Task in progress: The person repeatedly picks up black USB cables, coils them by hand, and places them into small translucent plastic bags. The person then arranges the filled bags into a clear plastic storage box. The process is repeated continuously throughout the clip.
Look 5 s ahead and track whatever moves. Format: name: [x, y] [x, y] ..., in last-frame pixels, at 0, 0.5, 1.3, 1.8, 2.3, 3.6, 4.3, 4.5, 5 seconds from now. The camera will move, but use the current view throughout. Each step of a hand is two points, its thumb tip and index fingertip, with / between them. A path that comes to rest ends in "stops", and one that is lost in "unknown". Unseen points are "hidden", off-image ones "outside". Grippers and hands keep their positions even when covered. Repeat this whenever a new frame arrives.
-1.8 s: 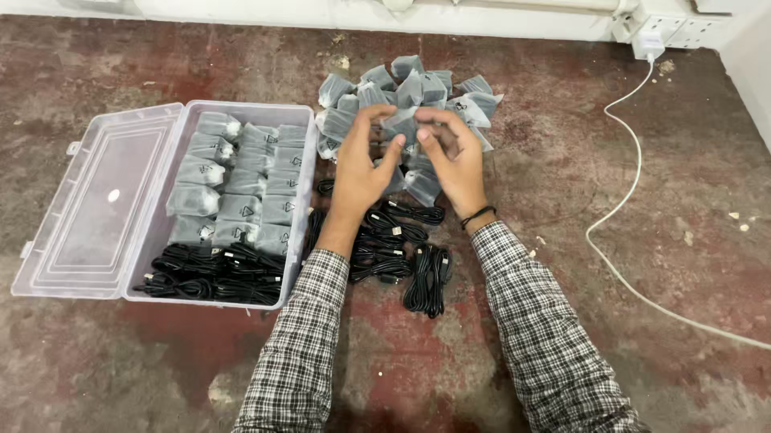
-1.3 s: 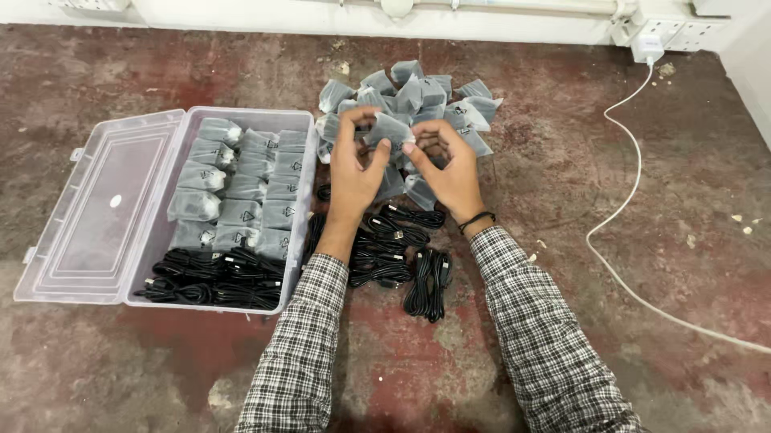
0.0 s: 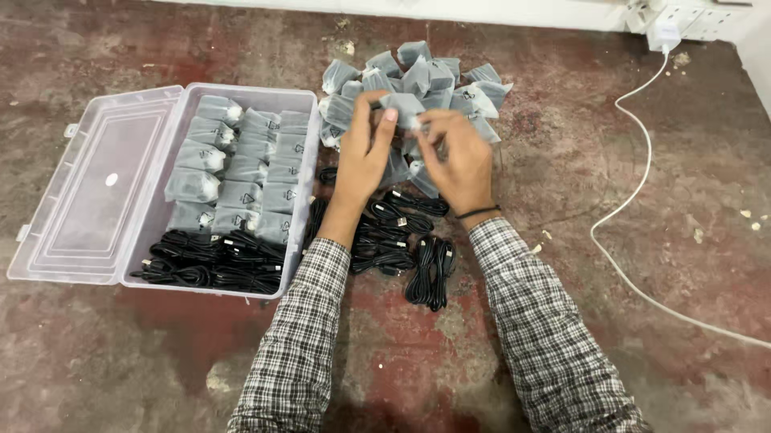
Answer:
small filled translucent bag: [404, 109] [390, 110] [404, 126] [424, 122] [407, 122] [341, 116] [115, 187] [110, 192] [111, 204]
left hand: [390, 112]/[386, 97] [389, 116]/[385, 99] [396, 123]/[390, 99] [407, 125]/[397, 106] [411, 133]/[401, 104] [382, 132]/[369, 104] [373, 128]/[366, 113] stops
right hand: [419, 132]/[434, 133] [409, 145]/[411, 134] [403, 154]/[414, 106] [412, 148]/[442, 109] [403, 154]/[433, 97] [336, 149]/[349, 72] [126, 208]/[110, 147] [118, 211]/[108, 161] [115, 226]/[103, 190]

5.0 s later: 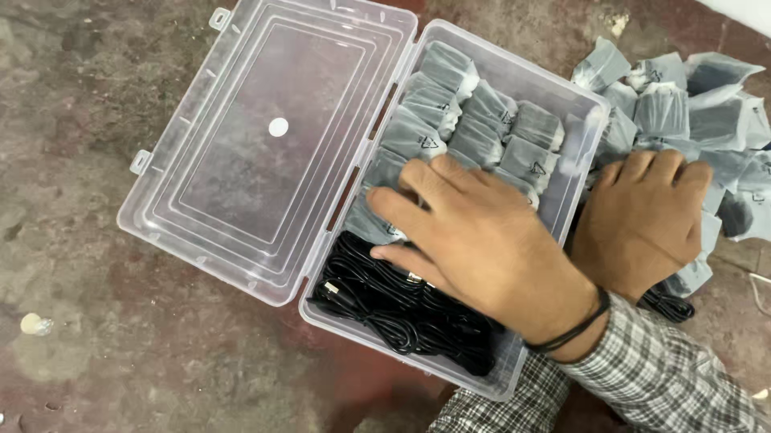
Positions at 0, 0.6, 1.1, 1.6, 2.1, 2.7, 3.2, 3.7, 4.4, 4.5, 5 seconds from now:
small filled translucent bag: [367, 218] hidden hidden hidden [447, 275] stops
coiled black USB cable: [574, 223] [574, 223] [574, 223] [574, 223] [574, 223] [603, 236] [626, 246] [689, 226] [718, 237] [721, 237] [762, 234]
left hand: [692, 202]/[699, 176] [700, 211]/[708, 180] [711, 221]/[722, 186] [765, 232]/outside outside [761, 292]/outside [644, 274]/[700, 236] [738, 274]/outside outside outside outside
right hand: [372, 258]/[376, 201] [279, 280]/[267, 206] [295, 269]/[295, 216] [520, 400]/[517, 318] outside outside outside outside outside outside outside

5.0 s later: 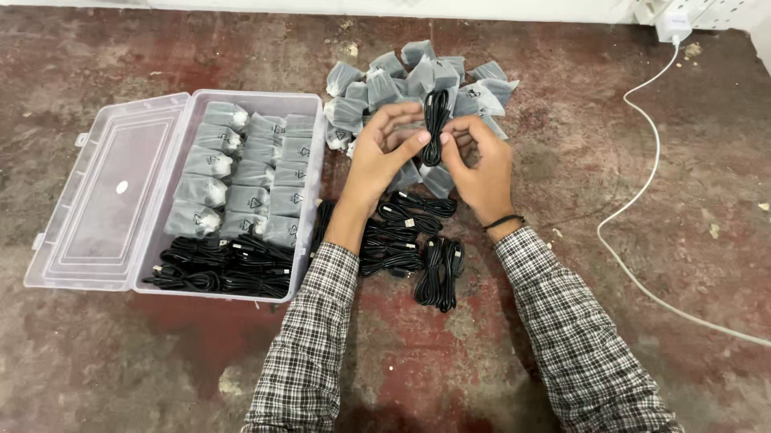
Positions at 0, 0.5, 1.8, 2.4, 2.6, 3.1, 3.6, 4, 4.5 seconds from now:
coiled black USB cable: [434, 126] [435, 123] [442, 111] [431, 134] [429, 134] [435, 139] [433, 138] [441, 137] [446, 133]
left hand: [424, 138]/[418, 112] [425, 138]/[426, 126] [435, 143]/[431, 125] [430, 141]/[423, 123] [425, 137]/[419, 123] [431, 138]/[417, 116] [429, 134]/[423, 108] [429, 136]/[422, 112] [389, 120]/[383, 91]
right hand: [445, 135]/[447, 134] [441, 136]/[446, 131] [446, 132]/[450, 134] [433, 150]/[427, 125] [428, 147]/[437, 128] [429, 142]/[428, 117] [424, 140]/[437, 122] [435, 143]/[444, 130] [434, 137]/[450, 127]

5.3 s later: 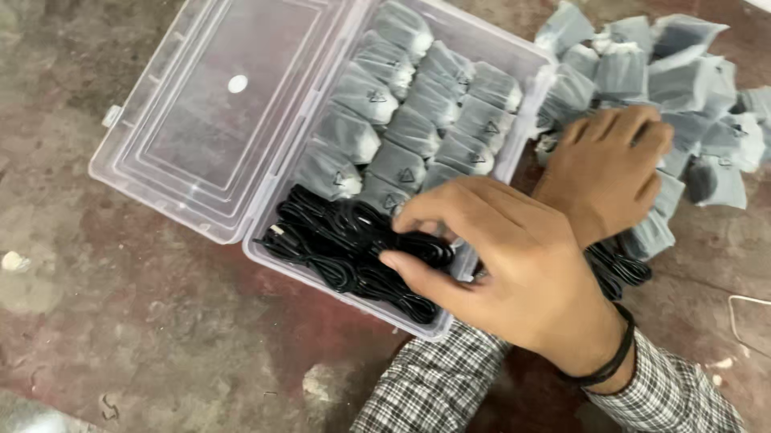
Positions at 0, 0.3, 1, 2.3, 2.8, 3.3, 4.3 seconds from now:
coiled black USB cable: [392, 236] [341, 220] hidden [368, 235] stops
small filled translucent bag: [717, 182] [717, 182] [717, 182] [717, 182] [717, 182] [703, 174] [740, 157]
left hand: [651, 175]/[660, 138] [654, 173]/[660, 134] [660, 173]/[666, 134] [671, 180]/[676, 156] [681, 182]/[707, 156] [701, 185]/[716, 172] [713, 191]/[730, 177]
right hand: [392, 258]/[408, 217] [321, 237]/[331, 207] [271, 274]/[279, 186] [273, 381]/[248, 269] [720, 221]/[750, 199] outside outside

